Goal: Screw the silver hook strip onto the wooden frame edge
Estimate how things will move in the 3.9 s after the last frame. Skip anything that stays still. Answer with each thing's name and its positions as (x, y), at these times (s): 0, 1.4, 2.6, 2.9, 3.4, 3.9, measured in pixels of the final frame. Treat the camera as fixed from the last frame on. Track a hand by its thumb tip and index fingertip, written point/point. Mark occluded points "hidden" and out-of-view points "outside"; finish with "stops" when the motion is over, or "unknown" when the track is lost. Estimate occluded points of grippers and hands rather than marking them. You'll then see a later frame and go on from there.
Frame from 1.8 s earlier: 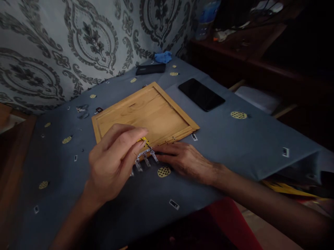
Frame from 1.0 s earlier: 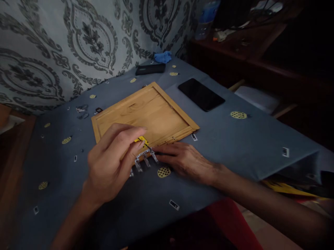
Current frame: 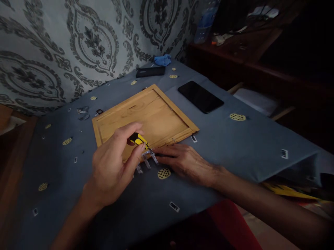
left hand: (139, 144)/(142, 125) (132, 141)/(139, 125) (141, 142)/(144, 125) (144, 141)/(147, 129) (137, 140)/(141, 125) (139, 141)/(144, 129)

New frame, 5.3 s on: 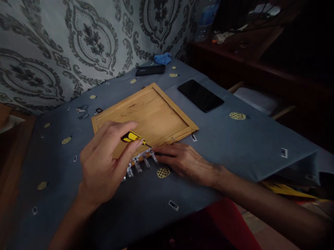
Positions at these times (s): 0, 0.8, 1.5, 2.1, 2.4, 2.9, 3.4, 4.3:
yellow and black screwdriver: (134, 138) (137, 138) (141, 138) (141, 138) (142, 139) (143, 141) (144, 141) (119, 138)
left hand: (135, 136)/(141, 125) (140, 140)/(140, 122) (140, 143)/(142, 129) (140, 143)/(140, 129) (142, 143)/(143, 129) (142, 145)/(145, 133) (145, 142)/(149, 134) (111, 131)/(125, 116)

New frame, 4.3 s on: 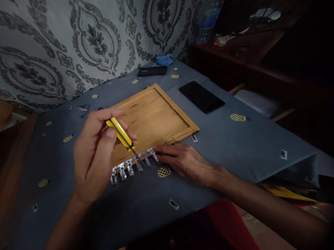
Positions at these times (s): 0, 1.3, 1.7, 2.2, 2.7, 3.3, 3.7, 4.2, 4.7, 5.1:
yellow and black screwdriver: (123, 136) (148, 159) (147, 159) (148, 159) (123, 148) (134, 140) (138, 141) (142, 141) (144, 135) (147, 133)
left hand: (115, 129)/(129, 114) (155, 159)/(149, 153) (155, 160)/(149, 153) (156, 159)/(149, 155) (144, 141)/(136, 145) (153, 133)/(145, 140) (154, 129)/(148, 141) (161, 132)/(152, 141) (153, 134)/(146, 133) (150, 136)/(150, 130)

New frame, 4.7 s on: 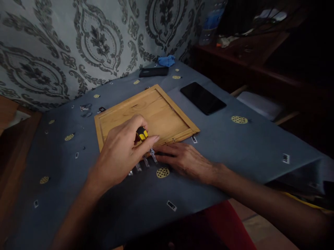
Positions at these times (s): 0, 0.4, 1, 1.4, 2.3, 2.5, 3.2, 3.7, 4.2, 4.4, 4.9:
yellow and black screwdriver: (143, 135) (146, 134) (139, 131) (143, 133) (143, 132) (143, 132) (140, 132) (137, 132) (137, 131) (138, 131) (145, 138)
left hand: (152, 134)/(144, 133) (148, 136)/(149, 131) (139, 133)/(144, 123) (144, 137)/(147, 128) (147, 134)/(145, 128) (147, 132)/(144, 131) (140, 134)/(146, 124) (140, 133)/(140, 129) (140, 131)/(140, 128) (140, 132)/(140, 129) (149, 135)/(147, 136)

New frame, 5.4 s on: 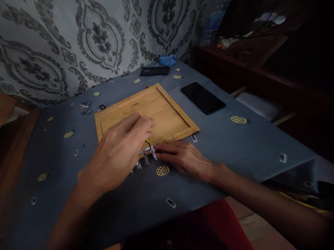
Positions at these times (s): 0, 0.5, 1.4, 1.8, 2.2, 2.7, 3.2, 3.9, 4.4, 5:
yellow and black screwdriver: (147, 139) (135, 128) (143, 131) (146, 131) (146, 136) (147, 141) (140, 129) (145, 132) (148, 135) (145, 133)
left hand: (146, 131)/(151, 135) (140, 126)/(142, 123) (149, 129)/(144, 130) (154, 131)/(144, 135) (151, 131)/(151, 134) (142, 134)/(153, 132) (143, 129)/(144, 127) (147, 128)/(147, 132) (153, 135)/(145, 136) (149, 133)/(150, 141)

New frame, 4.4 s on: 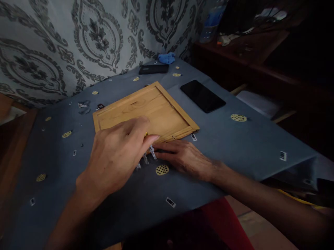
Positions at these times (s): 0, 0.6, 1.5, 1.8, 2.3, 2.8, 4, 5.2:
yellow and black screwdriver: (147, 135) (144, 133) (139, 129) (142, 133) (143, 134) (145, 136) (148, 134) (142, 131)
left hand: (151, 134)/(144, 135) (147, 132)/(148, 140) (139, 129)/(141, 130) (141, 133)/(141, 136) (143, 133)/(142, 136) (143, 133)/(144, 138) (149, 133)/(151, 134) (145, 131)/(146, 129)

